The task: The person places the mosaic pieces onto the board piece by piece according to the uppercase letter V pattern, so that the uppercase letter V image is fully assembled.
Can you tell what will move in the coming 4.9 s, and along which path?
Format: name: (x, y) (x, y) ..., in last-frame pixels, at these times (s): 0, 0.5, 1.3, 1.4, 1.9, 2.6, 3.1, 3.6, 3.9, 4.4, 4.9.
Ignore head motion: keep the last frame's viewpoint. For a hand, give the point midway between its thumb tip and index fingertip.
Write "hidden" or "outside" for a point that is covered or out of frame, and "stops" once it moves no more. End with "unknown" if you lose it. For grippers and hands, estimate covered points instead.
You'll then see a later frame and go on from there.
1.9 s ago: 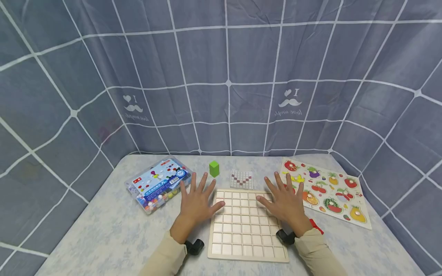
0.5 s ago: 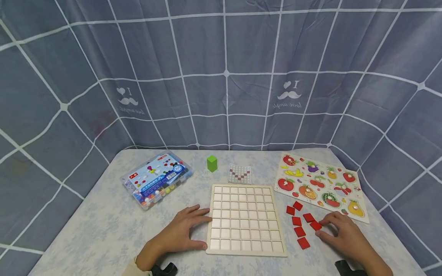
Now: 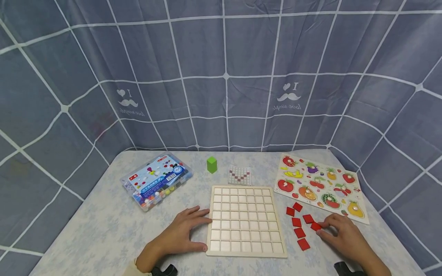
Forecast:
red square mosaic tile: (316, 226) (317, 227) (319, 226) (318, 224) (300, 205) (251, 188) (227, 197) (218, 205) stops
right hand: (316, 232) (317, 231) (319, 230) (318, 229) (301, 208) (251, 190) (227, 199) (217, 207) stops

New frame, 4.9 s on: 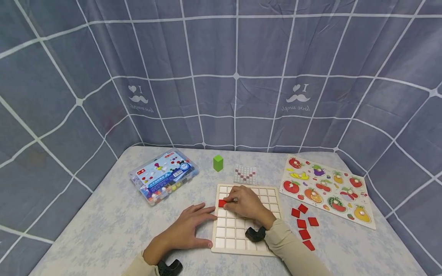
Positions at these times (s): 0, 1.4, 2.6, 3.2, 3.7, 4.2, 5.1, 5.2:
right hand: (222, 204) (222, 204) (316, 220) (312, 221) (313, 223) (313, 222) (312, 219) (311, 216)

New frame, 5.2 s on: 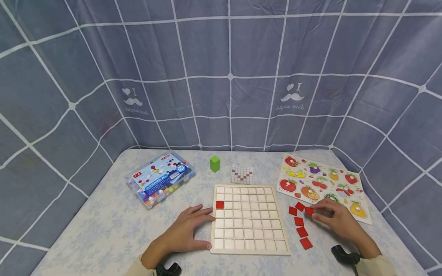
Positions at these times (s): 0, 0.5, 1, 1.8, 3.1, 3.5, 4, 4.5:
red square mosaic tile: (309, 212) (270, 200) (234, 207) (229, 213) stops
right hand: (308, 213) (270, 201) (234, 209) (229, 216) (228, 215) (227, 213) (263, 194) (299, 207)

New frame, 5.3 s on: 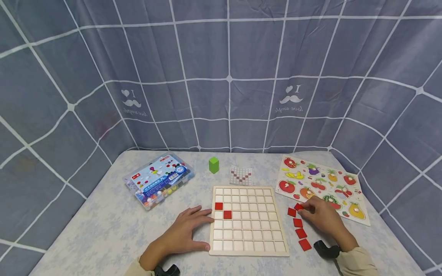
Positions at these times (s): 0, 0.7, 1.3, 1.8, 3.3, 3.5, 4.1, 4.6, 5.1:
red square mosaic tile: (299, 207) (290, 203) (244, 211) (238, 224) stops
right hand: (298, 212) (288, 205) (243, 213) (235, 227) (255, 211) (279, 204) (291, 212) stops

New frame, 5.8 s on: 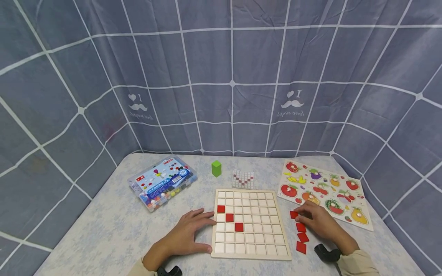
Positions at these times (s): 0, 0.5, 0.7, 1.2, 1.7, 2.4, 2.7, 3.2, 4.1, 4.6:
red square mosaic tile: (294, 215) (294, 211) (288, 211) (261, 221) (249, 238) stops
right hand: (292, 217) (292, 214) (287, 213) (260, 224) (247, 241) (247, 241) (248, 241) (247, 241) (292, 220) (300, 226)

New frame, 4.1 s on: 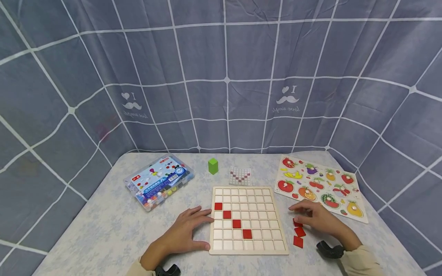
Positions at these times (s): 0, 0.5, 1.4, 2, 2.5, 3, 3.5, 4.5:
red square mosaic tile: (297, 223) (297, 221) (298, 218) (290, 213) (257, 218) (255, 224) stops
right hand: (289, 215) (297, 221) (298, 221) (289, 215) (257, 221) (255, 226) (254, 226) (265, 217)

